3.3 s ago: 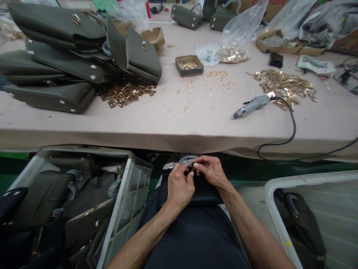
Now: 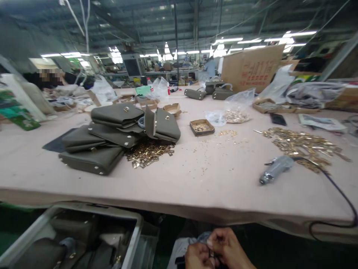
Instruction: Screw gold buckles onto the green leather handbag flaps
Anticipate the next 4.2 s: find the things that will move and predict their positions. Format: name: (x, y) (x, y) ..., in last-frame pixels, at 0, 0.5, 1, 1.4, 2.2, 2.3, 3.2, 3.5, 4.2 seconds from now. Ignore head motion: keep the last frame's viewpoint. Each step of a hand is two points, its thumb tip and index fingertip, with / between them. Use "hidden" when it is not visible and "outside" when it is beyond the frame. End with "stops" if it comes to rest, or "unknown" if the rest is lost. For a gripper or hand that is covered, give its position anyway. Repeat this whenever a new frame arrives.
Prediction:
black leather handbag: (187, 262) (177, 268) outside outside outside outside outside outside outside
gold rectangular buckle plate: hidden hidden hidden hidden (154, 188) (158, 189) (213, 251) (212, 249) (209, 251)
right hand: (203, 241)/(209, 249) (200, 239)/(204, 249) (153, 201)/(150, 200) (146, 164)/(143, 160) (160, 184)/(157, 187) (164, 193)/(159, 190) (218, 249)/(209, 239) (217, 244)/(214, 238) (212, 247)/(209, 246)

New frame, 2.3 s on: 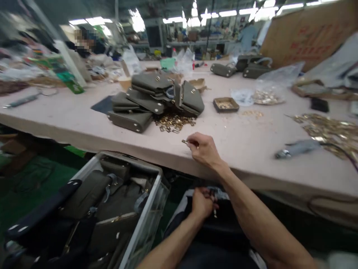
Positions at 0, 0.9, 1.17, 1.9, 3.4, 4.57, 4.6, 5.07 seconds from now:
black leather handbag: (223, 218) (220, 227) (224, 226) (222, 226) (221, 227) (222, 228) stops
gold rectangular buckle plate: (186, 142) (220, 194) stops
left hand: (216, 197)/(212, 192) (219, 199)/(221, 196) (217, 197)/(221, 195) (218, 199)/(222, 195) (220, 198)/(221, 197) stops
right hand: (190, 146)/(187, 143) (224, 194)/(217, 187) (224, 190)/(222, 187) (220, 191)/(217, 190) stops

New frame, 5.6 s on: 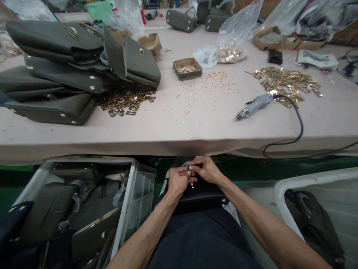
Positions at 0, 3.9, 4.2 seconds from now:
black leather handbag: (200, 196) hidden (209, 179)
grey corded electric screwdriver: (256, 105) (270, 96) (276, 93)
right hand: (191, 167)/(188, 167) (281, 78)/(275, 88) (282, 77)/(278, 88)

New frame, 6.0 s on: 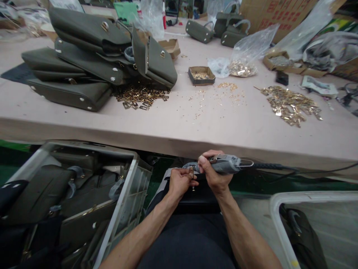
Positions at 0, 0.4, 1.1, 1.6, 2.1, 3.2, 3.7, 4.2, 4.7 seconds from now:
black leather handbag: (197, 199) (196, 199) (201, 197) (207, 191) (206, 187) stops
grey corded electric screwdriver: (221, 164) (213, 162) (211, 164) (282, 117) (262, 118) stops
right hand: (201, 158)/(206, 156) (193, 161)/(196, 159) (189, 170)/(195, 168) (289, 101)/(291, 108) (266, 108)/(270, 115) (265, 108)/(269, 114) stops

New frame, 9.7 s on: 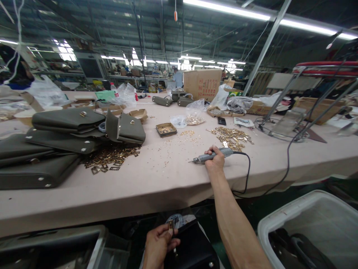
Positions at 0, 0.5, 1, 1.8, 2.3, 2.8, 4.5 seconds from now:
black leather handbag: (192, 246) (189, 256) (188, 261) (181, 263) (180, 267) outside (186, 263)
grey corded electric screwdriver: (213, 155) (219, 158) (205, 199) (187, 213) (181, 217) (169, 221) (210, 162)
left hand: (174, 228)/(175, 226) (173, 222)/(174, 225) (170, 219)/(173, 225) (170, 222)/(172, 227) (170, 223)/(172, 230) (171, 230)/(170, 231) (173, 224)/(171, 226)
right hand: (213, 145)/(216, 149) (219, 148)/(222, 151) (199, 190)/(204, 189) (177, 206)/(181, 205) (166, 220)/(170, 215) (152, 242)/(154, 236) (212, 167)/(215, 167)

